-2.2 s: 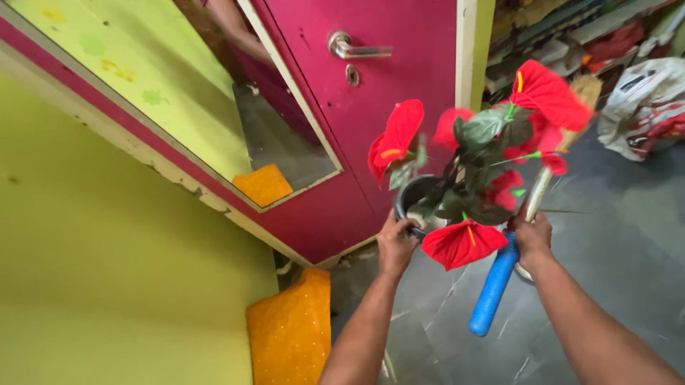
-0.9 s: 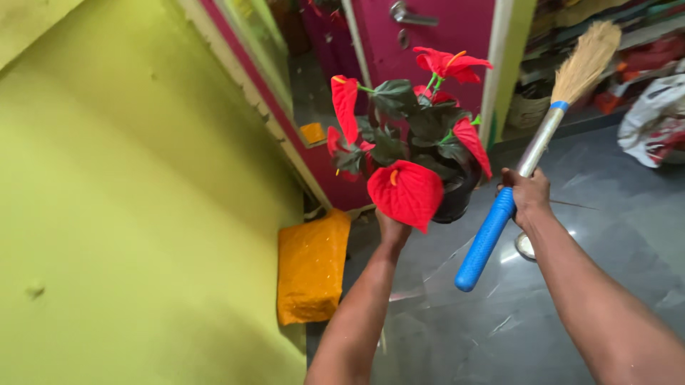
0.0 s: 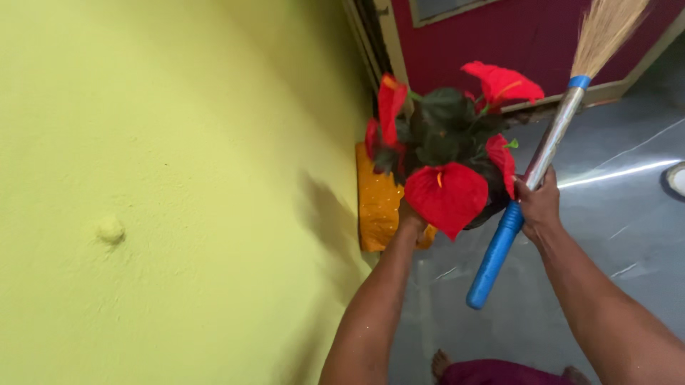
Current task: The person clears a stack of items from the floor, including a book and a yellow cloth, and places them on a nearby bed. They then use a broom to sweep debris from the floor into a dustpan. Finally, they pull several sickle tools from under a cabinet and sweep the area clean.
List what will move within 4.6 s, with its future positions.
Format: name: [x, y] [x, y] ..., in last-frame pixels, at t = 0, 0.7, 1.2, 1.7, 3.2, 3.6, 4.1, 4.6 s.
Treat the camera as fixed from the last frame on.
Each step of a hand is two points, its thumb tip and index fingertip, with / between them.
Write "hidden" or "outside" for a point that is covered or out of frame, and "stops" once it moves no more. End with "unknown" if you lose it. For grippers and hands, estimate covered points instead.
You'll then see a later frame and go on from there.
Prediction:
potted plant with red flowers: [447, 150] [365, 180] [363, 182] [368, 171] stops
grass broom with blue handle: [559, 126] [470, 182] [459, 190] [500, 191] outside [534, 302] [622, 318] [623, 283]
left hand: [437, 193]/[429, 183] [372, 204]/[369, 199] [367, 213]/[362, 209] [416, 246]/[413, 248] [643, 283]/[616, 242] [612, 287]/[594, 253] [622, 297]/[607, 264] [638, 291]/[623, 262]
right hand: [512, 178]/[528, 162] [439, 217]/[454, 213] [431, 225]/[442, 222] [470, 227]/[483, 222] outside [559, 381]/[559, 361] outside [620, 378]/[627, 360]

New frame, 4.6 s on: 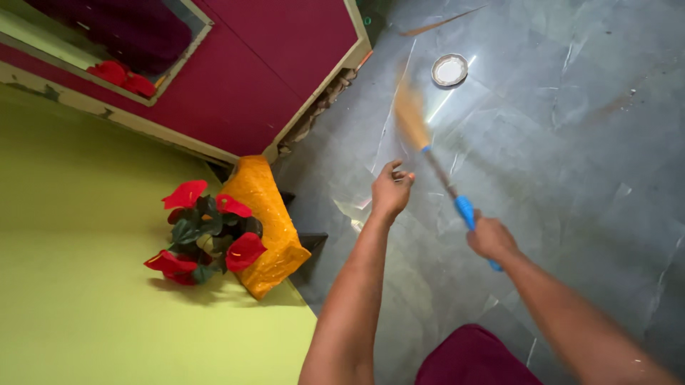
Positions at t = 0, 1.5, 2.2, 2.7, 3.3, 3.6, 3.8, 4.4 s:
grass broom with blue handle: [437, 166] [389, 123] [376, 119] [364, 139] [389, 143] [431, 115] [399, 146] [437, 142]
left hand: [411, 177]/[399, 162] [310, 134]/[304, 124] [337, 129]/[331, 119] [346, 124]/[340, 114] [372, 120]/[367, 111] [369, 121]/[365, 112] [388, 115]/[383, 106] [441, 100]/[436, 89]
right hand: [475, 232]/[477, 215] [402, 175]/[410, 168] [387, 163]/[391, 161] [387, 180]/[392, 177] [422, 191]/[427, 180] [449, 172]/[453, 164] [440, 195]/[440, 182] [489, 191]/[486, 176]

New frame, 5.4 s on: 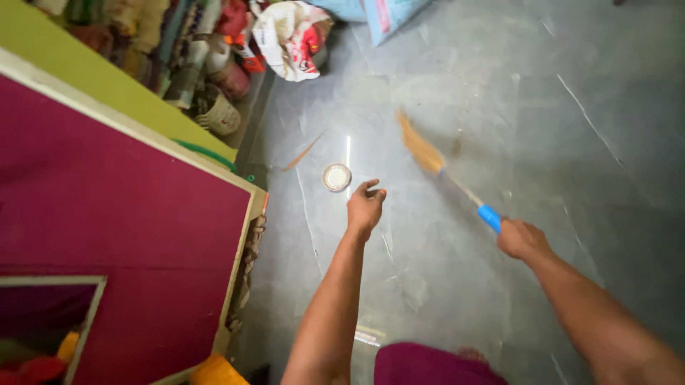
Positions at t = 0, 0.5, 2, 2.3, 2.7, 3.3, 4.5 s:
grass broom with blue handle: [455, 184] [546, 200] [535, 115] [609, 122] [550, 66] [622, 85] [645, 23]
left hand: [383, 194]/[376, 183] [390, 161]/[386, 151] [474, 83]/[468, 77] [523, 63]/[517, 56] [556, 48]/[549, 42] [574, 15]/[566, 11] [555, 24]/[547, 22]
right hand: [506, 233]/[504, 228] [525, 241]/[532, 254] [524, 180]/[531, 178] [573, 175]/[576, 184] [559, 129]/[561, 136] [595, 135]/[605, 140] [624, 90]/[630, 95]

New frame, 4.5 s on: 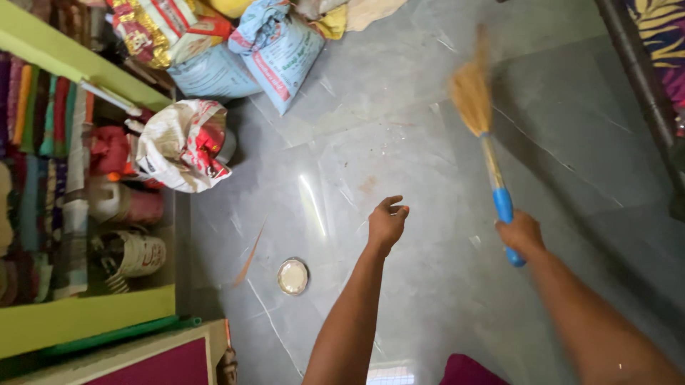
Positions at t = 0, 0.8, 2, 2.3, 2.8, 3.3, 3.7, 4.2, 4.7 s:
grass broom with blue handle: [490, 155] [319, 308] [248, 309] [218, 257] [233, 258] [274, 261] [302, 270] [304, 275] [298, 277]
small round steel plate: [292, 276] [292, 276] [292, 276] [292, 276] [292, 276] [292, 276] [292, 276] [264, 314] [262, 329]
left hand: [406, 208]/[399, 197] [313, 339]/[306, 324] outside outside/[185, 382] [217, 349]/[215, 344] [279, 324]/[280, 320] [304, 307]/[301, 302] [295, 308]/[288, 306] [296, 316]/[296, 317]
right hand: [496, 223]/[504, 222] [395, 349]/[396, 332] [321, 350]/[325, 331] [307, 316]/[306, 289] [294, 300]/[297, 284] [320, 294]/[322, 281] [330, 301]/[333, 292] [331, 307]/[334, 299] [324, 310]/[327, 302]

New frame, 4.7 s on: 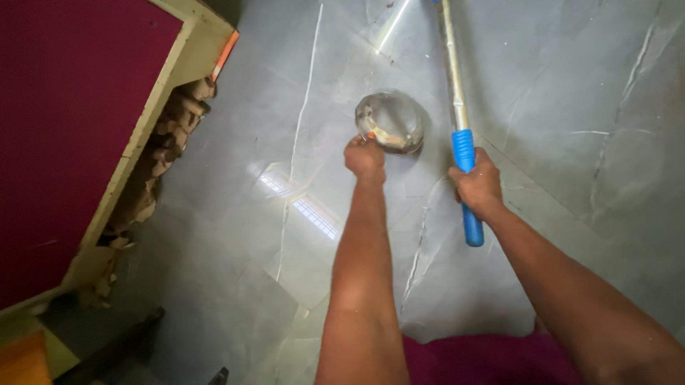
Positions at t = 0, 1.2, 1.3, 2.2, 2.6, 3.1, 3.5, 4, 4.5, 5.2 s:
grass broom with blue handle: [452, 64] [177, 45] [162, 89] outside outside outside outside outside [300, 343] outside
small round steel plate: [390, 122] outside hidden hidden hidden hidden hidden hidden hidden hidden
left hand: [372, 134]/[368, 135] outside outside unknown
right hand: [454, 169]/[464, 157] [379, 259]/[385, 208] [381, 291]/[390, 234] outside outside outside outside outside outside outside

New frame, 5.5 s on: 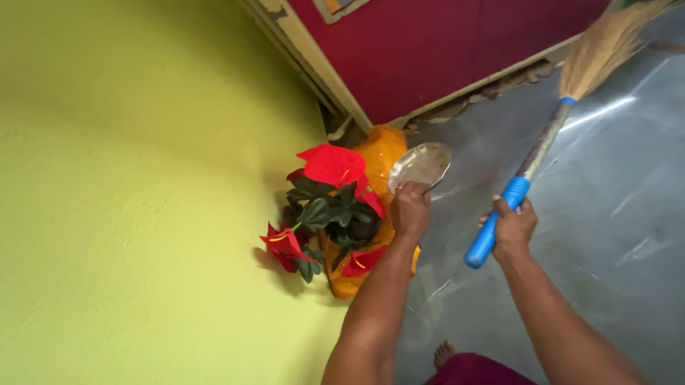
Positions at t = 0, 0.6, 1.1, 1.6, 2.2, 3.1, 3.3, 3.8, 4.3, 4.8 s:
grass broom with blue handle: [550, 130] [492, 148] [498, 140] [475, 196] [567, 182] [589, 227] [587, 258] outside [593, 204] [545, 147]
small round steel plate: [420, 168] [377, 158] [379, 179] stops
left hand: [427, 191]/[429, 186] [390, 176]/[388, 176] [423, 162]/[420, 154] [487, 163]/[473, 143] [502, 185]/[492, 163] [636, 211]/[622, 184] [661, 215]/[651, 186] [633, 197]/[615, 171] [516, 159]/[502, 140] [493, 155]/[483, 138]
right hand: [494, 198]/[505, 193] [463, 205]/[468, 205] [469, 203]/[475, 203] [474, 235]/[482, 223] [548, 247]/[558, 241] [611, 307]/[621, 289] [610, 334]/[613, 318] [668, 294]/[683, 284] [583, 257]/[590, 262] [537, 205]/[543, 204]

